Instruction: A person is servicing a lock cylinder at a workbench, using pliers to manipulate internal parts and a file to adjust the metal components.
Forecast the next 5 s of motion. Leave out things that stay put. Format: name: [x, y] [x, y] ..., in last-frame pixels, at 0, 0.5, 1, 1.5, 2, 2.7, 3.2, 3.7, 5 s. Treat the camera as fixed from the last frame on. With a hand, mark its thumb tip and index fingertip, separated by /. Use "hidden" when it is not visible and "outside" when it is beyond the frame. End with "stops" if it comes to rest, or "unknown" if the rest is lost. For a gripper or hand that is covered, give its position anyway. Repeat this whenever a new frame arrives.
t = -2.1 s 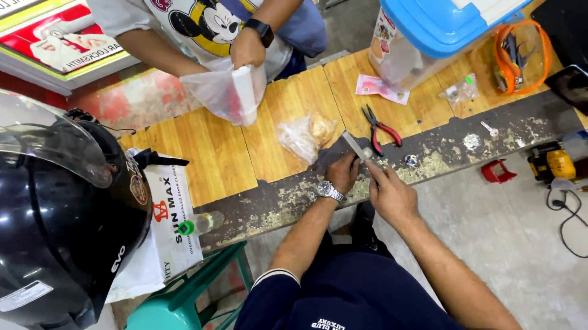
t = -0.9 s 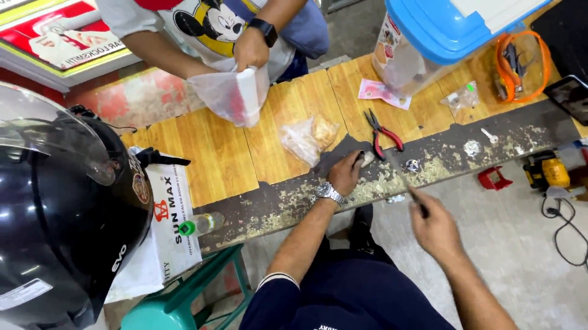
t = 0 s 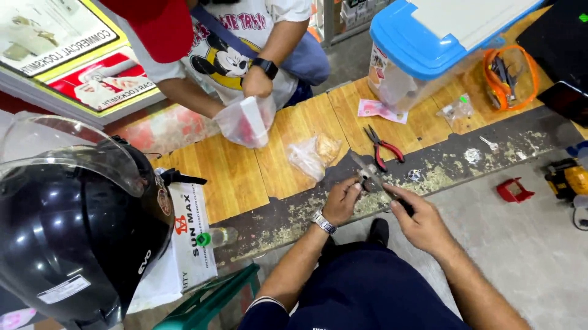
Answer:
flat metal file with black handle: [382, 183] [385, 185] [386, 194] [391, 199] [380, 191] [384, 194] [390, 199] [376, 189] [381, 186]
slim metal lock cylinder tube: [360, 182] [360, 183] [351, 174] [354, 180] [361, 188] [370, 193] [356, 189] [362, 190] [355, 176]
left hand: [359, 182]/[369, 189] [357, 182]/[364, 190] [348, 177]/[357, 186] [353, 184]/[356, 193] [356, 188]/[361, 196] [367, 195]/[366, 205] [351, 191]/[355, 202] [359, 191]/[363, 193] [358, 179]/[358, 173]
right hand: [392, 199]/[384, 183] [395, 203]/[387, 188] [398, 212]/[389, 196] [399, 216]/[390, 200] [393, 209]/[381, 193] [398, 218]/[389, 197] [403, 224]/[395, 200] [392, 213]/[380, 193] [388, 202]/[378, 184]

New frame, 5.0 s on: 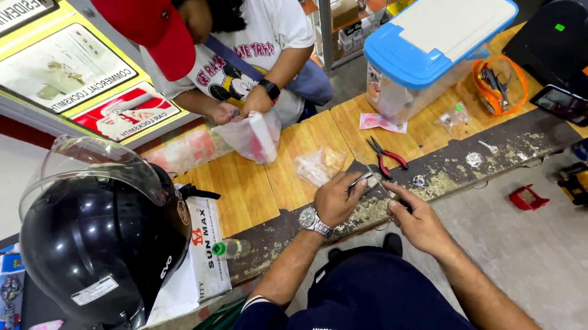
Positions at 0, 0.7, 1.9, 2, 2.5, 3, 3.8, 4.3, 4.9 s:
flat metal file with black handle: [386, 188] [386, 189] [398, 198] [390, 189] [386, 189] [389, 193] [400, 195] [376, 190] [378, 185]
slim metal lock cylinder tube: [360, 180] [358, 176] [360, 182] [359, 182] [369, 189] [370, 191] [360, 188] [354, 185] [367, 191]
left hand: [364, 181]/[363, 176] [366, 182]/[364, 176] [366, 181]/[369, 178] [365, 180]/[367, 178] [372, 190]/[372, 184] [371, 190]/[371, 186] [363, 189]/[366, 186] [355, 185]/[360, 189] [364, 191]/[366, 197]
right hand: [394, 202]/[383, 186] [393, 204]/[383, 189] [405, 212]/[394, 193] [403, 212]/[392, 193] [395, 206]/[385, 190] [396, 211]/[386, 193] [407, 207]/[396, 189] [389, 204]/[378, 185] [388, 210]/[380, 188]

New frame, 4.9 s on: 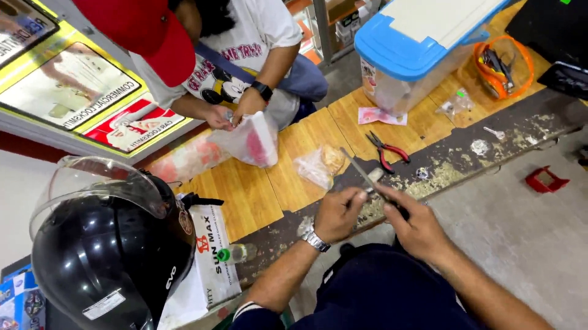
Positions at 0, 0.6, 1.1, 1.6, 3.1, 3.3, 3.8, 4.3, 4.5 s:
flat metal file with black handle: [374, 185] [371, 190] [372, 192] [383, 183] [387, 201] [387, 200] [387, 200] [389, 199] [384, 200]
slim metal lock cylinder tube: [364, 192] [351, 188] [351, 186] [362, 199] [350, 194] [351, 195] [348, 196] [357, 191] [361, 192]
left hand: [360, 193]/[364, 198] [344, 186]/[352, 204] [347, 185]/[354, 201] [360, 197]/[368, 207] [344, 196]/[353, 200] [346, 196]/[354, 196] [353, 197]/[353, 195] [362, 195]/[360, 185] [365, 197]/[364, 186]
right hand: [386, 210]/[376, 188] [386, 212]/[376, 189] [386, 215]/[375, 194] [396, 206]/[387, 183] [399, 224]/[392, 201] [400, 224]/[392, 200] [399, 223]/[393, 200] [399, 219]/[391, 197] [394, 217]/[385, 199]

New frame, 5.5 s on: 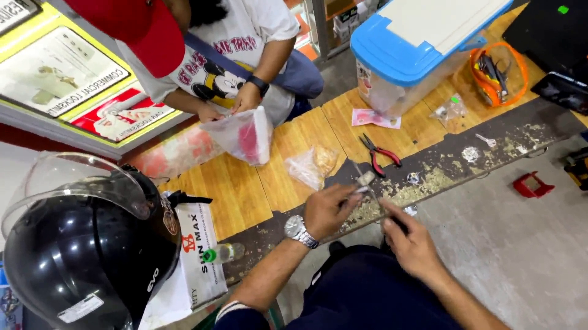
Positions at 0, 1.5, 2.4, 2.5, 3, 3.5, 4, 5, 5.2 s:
flat metal file with black handle: [378, 201] [388, 192] [433, 157] [433, 152] [442, 146] stops
slim metal lock cylinder tube: [358, 191] [349, 196] [326, 212] [332, 219] [365, 236] [330, 244] [266, 270] [282, 251] [293, 249]
handful of coins: hidden [272, 186] [272, 186] [272, 186] [272, 186] [272, 186] [290, 191] [326, 202] [338, 210]
left hand: [360, 195]/[360, 189] [353, 200]/[351, 196] [332, 211]/[332, 208] [337, 214]/[336, 211] [367, 230]/[364, 225] [333, 238]/[333, 235] [266, 266]/[272, 262] [283, 246]/[290, 244] [297, 246]/[303, 244]
right hand: [386, 218]/[378, 201] [396, 216]/[389, 194] [440, 176]/[440, 163] [445, 165]/[442, 153] [396, 169]/[388, 166] [337, 184]/[326, 196] [302, 183]/[295, 189] [321, 184]/[310, 186] [328, 192]/[323, 194]

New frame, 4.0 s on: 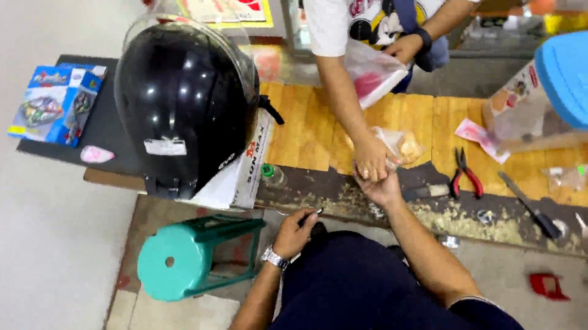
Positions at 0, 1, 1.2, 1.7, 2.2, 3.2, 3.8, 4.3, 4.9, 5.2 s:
slim metal lock cylinder tube: [311, 215] [337, 209] [349, 213] [406, 224] [436, 233] [411, 220] [385, 215] [399, 213] [405, 214] [408, 214]
handful of coins: [362, 160] [390, 190] [397, 203] [446, 232] [461, 240] [470, 207] [458, 212] [473, 221] [481, 224] [480, 224]
left hand: [315, 213]/[319, 212] [342, 205]/[346, 207] [356, 213]/[359, 214] [414, 224]/[409, 234] [443, 233]/[436, 242] [420, 221]/[413, 231] [391, 214]/[391, 221] [403, 210]/[401, 218] [410, 212]/[406, 219] [410, 213]/[406, 220]
right hand: [380, 159]/[371, 162] [399, 171]/[386, 167] [400, 182]/[394, 182] [447, 214]/[456, 228] [472, 220]/[465, 223] [486, 205]/[475, 193] [472, 217]/[464, 195] [503, 231]/[480, 198] [494, 227]/[490, 200] [490, 229]/[487, 200]

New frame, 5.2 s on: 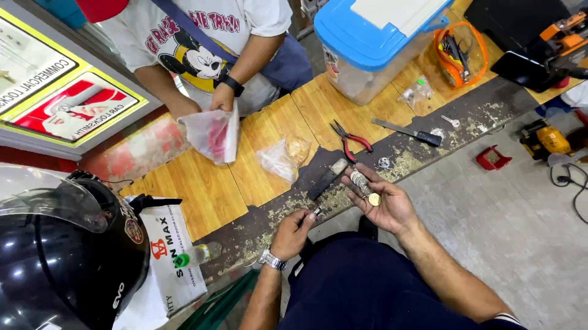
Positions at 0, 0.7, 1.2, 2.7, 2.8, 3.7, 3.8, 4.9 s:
slim metal lock cylinder tube: [313, 215] [310, 216] [308, 217] [311, 216] [312, 216] [301, 218] [304, 214] [314, 187]
left hand: [312, 213]/[316, 218] [310, 214]/[314, 219] [310, 214]/[313, 219] [312, 214]/[316, 220] [313, 215]/[316, 222] [304, 217]/[307, 225] [305, 211]/[310, 213] [320, 182]/[326, 181]
right hand: [372, 187]/[356, 165] [366, 182]/[358, 165] [368, 179]/[356, 167] [380, 177]/[357, 165] [383, 177]/[356, 164] [416, 249]/[419, 265] [405, 212]/[414, 230] [362, 207]/[353, 196]

